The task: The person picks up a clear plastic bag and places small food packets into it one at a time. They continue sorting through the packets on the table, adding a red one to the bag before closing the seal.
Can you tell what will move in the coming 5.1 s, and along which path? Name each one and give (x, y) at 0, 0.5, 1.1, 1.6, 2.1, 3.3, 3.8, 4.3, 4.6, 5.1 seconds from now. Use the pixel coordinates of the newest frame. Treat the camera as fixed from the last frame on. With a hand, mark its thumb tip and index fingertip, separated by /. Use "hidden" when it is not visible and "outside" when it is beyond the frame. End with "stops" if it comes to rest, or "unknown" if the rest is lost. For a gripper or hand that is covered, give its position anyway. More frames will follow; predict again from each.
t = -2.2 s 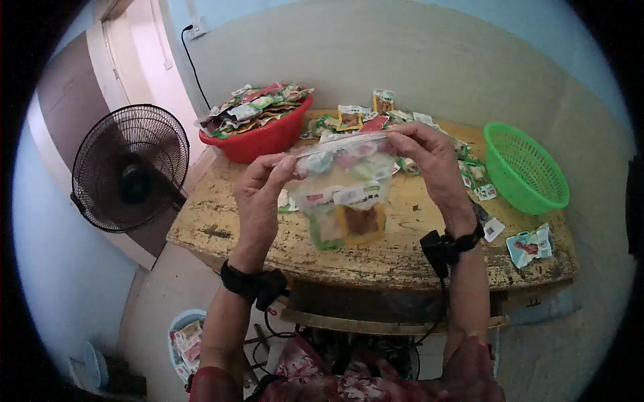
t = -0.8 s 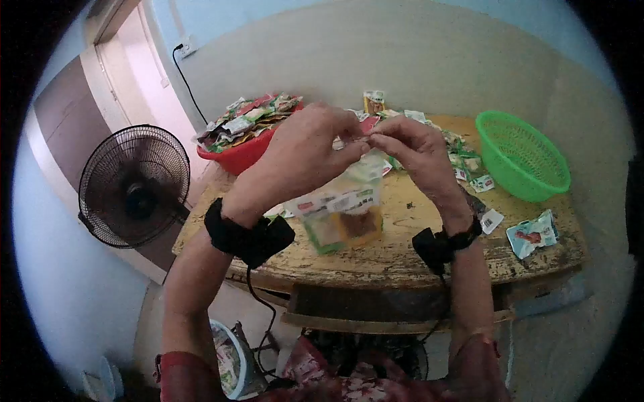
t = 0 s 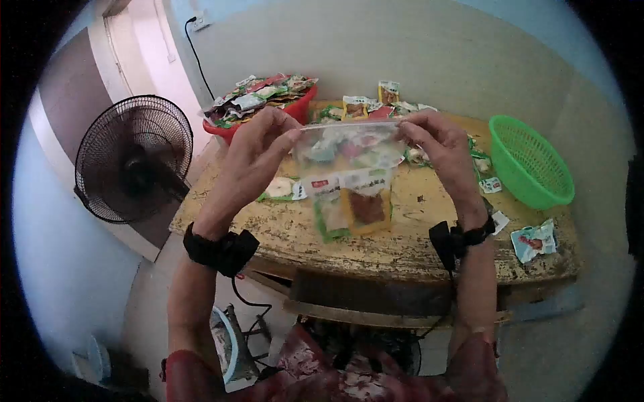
clear bag of yellow and green packets: (349, 183) (344, 181) (345, 190) (344, 206) (349, 203) (177, 333) (193, 322) (200, 319) stops
left hand: (295, 132)/(292, 132) (286, 131)/(289, 135) (302, 151)/(302, 144) (316, 162)/(317, 150) (348, 201)/(338, 188) (164, 339)/(169, 345) (202, 331)/(194, 328) (182, 322)/(179, 318) (211, 272)/(212, 263) (406, 323)/(409, 301)
right hand: (406, 127)/(399, 126) (403, 123)/(397, 128) (387, 146)/(381, 145) (392, 186)/(374, 188) (381, 182)/(369, 185) (378, 191)/(375, 189) (368, 196)/(367, 196) (364, 198)/(363, 199) (365, 204)/(363, 199) (370, 210)/(364, 200)

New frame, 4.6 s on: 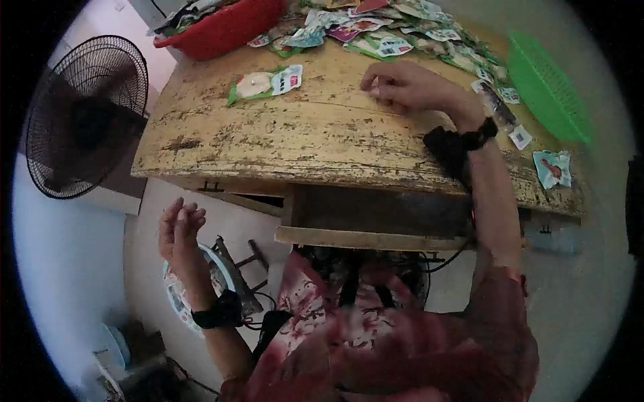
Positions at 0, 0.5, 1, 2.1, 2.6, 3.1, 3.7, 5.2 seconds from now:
clear plastic zip bag: hidden hidden (441, 211) (392, 177) (392, 143) (378, 108) (395, 57) (394, 99)
left hand: (181, 214)/(181, 202) (441, 251)/(440, 221) (442, 228)/(434, 213) (317, 154)/(314, 145) (334, 80)/(325, 88) (372, 84)/(352, 34) (353, 70)/(351, 83) (333, 129)/(318, 83)
right hand: (374, 94)/(369, 89) (381, 102)/(371, 90) (384, 104)/(376, 95) (383, 103)/(373, 94) (401, 48)/(383, 76) (383, 62)/(394, 67) (365, 89)/(371, 89) outside

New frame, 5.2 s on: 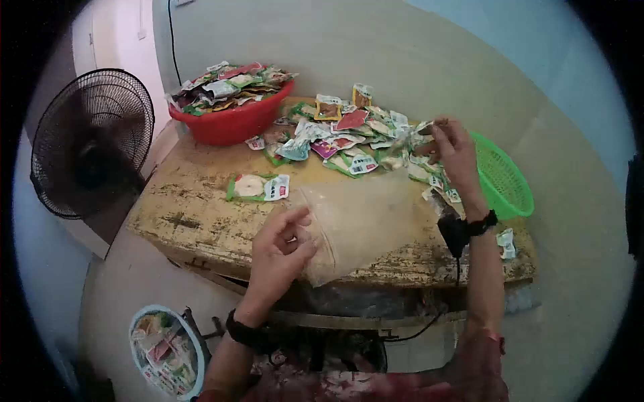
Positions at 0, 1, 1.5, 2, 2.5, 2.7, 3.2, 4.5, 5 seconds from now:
clear plastic zip bag: (357, 223) (380, 198) (310, 221) (314, 232) (321, 230) (322, 226) (325, 230) (321, 234) (336, 225)
green-edged food packet: (411, 146) (362, 229) (290, 233) (303, 242) (292, 234) (291, 234) (293, 233) (298, 248) (317, 239)
green-edged food packet: hidden hidden (406, 173) (406, 173) (406, 173) (399, 164) (412, 175) (341, 231) (334, 209)
left hand: (315, 242)/(308, 207) (344, 255)/(351, 187) (375, 268)/(382, 206) (372, 260)/(378, 213) (345, 261)/(345, 215) (345, 259)/(346, 214) (345, 260)/(343, 214) (381, 278)/(387, 222) (379, 282)/(393, 233)
right hand: (434, 128)/(429, 122) (393, 251)/(383, 244) (335, 242)/(319, 223) (365, 258)/(346, 241) (418, 171)/(419, 170) (410, 161)/(422, 164) (432, 173)/(431, 176) (383, 246)/(378, 241) (379, 217)/(363, 213)

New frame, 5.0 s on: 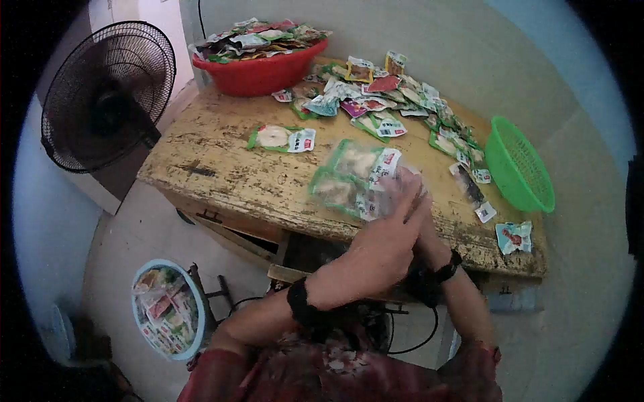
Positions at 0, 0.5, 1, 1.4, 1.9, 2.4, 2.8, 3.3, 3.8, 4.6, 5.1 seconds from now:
clear plastic zip bag: (362, 183) (364, 190) (362, 184) (369, 185) (363, 184) (362, 186) (339, 186) (344, 185) stops
green-edged food packet: (342, 194) (352, 207) (351, 205) (350, 209) (351, 207) (353, 207) (322, 198) (307, 187) stops
green-edged food packet: (364, 164) (352, 166) (359, 163) (359, 162) (356, 164) (354, 164) (341, 164) stops
green-edged food packet: hidden hidden (458, 137) (458, 137) (448, 132) (421, 146) (410, 157) (395, 160) (454, 180) (404, 234) (413, 235)
green-edged food packet: (449, 147) (449, 147) (449, 147) (449, 147) (444, 145) (411, 167) (408, 181) stops
left hand: (401, 249)/(422, 198) (335, 212)/(342, 189) (368, 221)/(369, 180) (368, 225)/(367, 184) (367, 227)/(368, 185) (367, 227)/(367, 186) (334, 217)/(341, 177) (341, 239)/(354, 199) (363, 246)/(369, 204) (395, 239)/(393, 226) (399, 248)/(410, 220)
right hand: (407, 181)/(390, 175) (376, 183)/(380, 189) (392, 188)/(387, 184) (478, 186)/(474, 181) (458, 150)/(460, 145) (423, 171)/(417, 154) (442, 165)/(437, 155) (394, 179)/(400, 160) (477, 176)/(470, 174) (443, 214)/(431, 211) (455, 236)/(445, 214)

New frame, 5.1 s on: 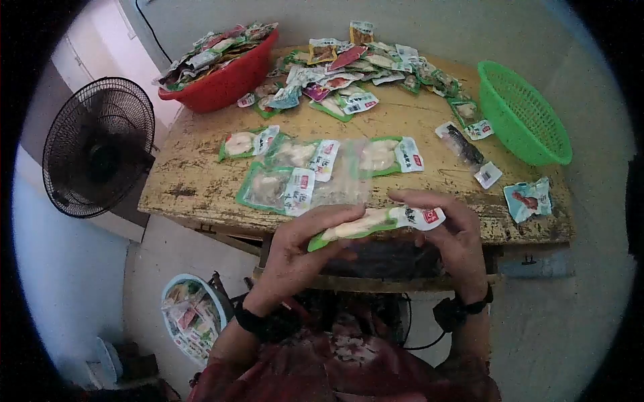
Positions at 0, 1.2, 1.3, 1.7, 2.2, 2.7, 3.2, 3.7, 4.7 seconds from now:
clear plastic zip bag: (305, 177) (297, 173) (294, 176) (280, 187) (273, 189) (269, 180) stops
green-edged food packet: (276, 188) (273, 188) (272, 188) (247, 195) hidden hidden hidden hidden hidden
green-edged food packet: (304, 156) (305, 156) (301, 157) (282, 154) (275, 161) (278, 156) (293, 158) stops
green-edged food packet: (374, 223) (391, 191) (386, 190) (310, 185) (284, 191) (257, 183) stops
red and white food packet: (347, 57) (347, 57) (347, 57) (347, 57) (347, 57) (347, 57) (347, 57) (347, 57) (398, 149)
left hand: (350, 242)/(360, 209) (347, 217)/(339, 203) (344, 217)/(340, 203) (350, 225)/(344, 212) (316, 225)/(309, 214) (306, 202)/(308, 197) (309, 198)/(309, 197) (307, 201)/(308, 201) (311, 207)/(309, 202)
right hand: (421, 220)/(410, 193) (419, 204)/(416, 182) (412, 201)/(409, 180) (352, 190)/(337, 175) (315, 212)/(317, 168) (310, 187)/(305, 165) (351, 99)/(348, 92) (332, 66)/(339, 61) (426, 166)/(423, 152)

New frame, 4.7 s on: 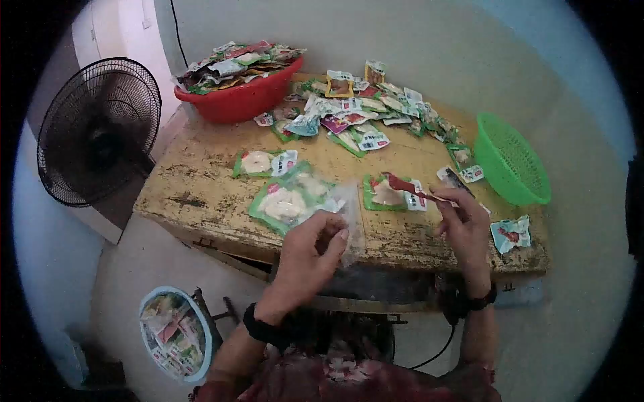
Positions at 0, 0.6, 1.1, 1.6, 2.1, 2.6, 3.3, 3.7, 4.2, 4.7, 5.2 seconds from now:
clear plastic zip bag: (307, 206) (310, 202) (318, 210) (326, 210) (338, 211) (351, 222) (351, 222) (351, 222) (351, 222) (344, 213) (334, 214)
green-edged food packet: (282, 206) (277, 204) (285, 213) (302, 216) (300, 221) (287, 221) (287, 221) (287, 221) (287, 221) (310, 228) (308, 221)
red and white food packet: (411, 188) (395, 234) (339, 203) (325, 188) (329, 186) (324, 186) (324, 186) (324, 186) (324, 186) (333, 188) (340, 191)
light blue food packet: (303, 125) (303, 125) (303, 125) (303, 125) (303, 125) (314, 119) (438, 175) (508, 212) stops
left hand: (346, 233)/(342, 228) (346, 227)/(341, 220) (376, 245)/(379, 233) (383, 254)/(384, 238) (314, 154)/(311, 133) (314, 131)/(318, 119) (461, 158)/(456, 160) (502, 191)/(495, 180) (414, 145)/(409, 127) (314, 209)/(322, 187) (339, 209)/(358, 156)
right hand: (440, 205)/(438, 192) (424, 262)/(422, 253) (377, 240)/(366, 214) (356, 228)/(341, 199) (391, 244)/(373, 220) (407, 255)/(406, 237) (402, 265)/(400, 245) (399, 270)/(392, 249) (405, 268)/(399, 249) (393, 251)/(411, 211) (389, 247)/(409, 211)

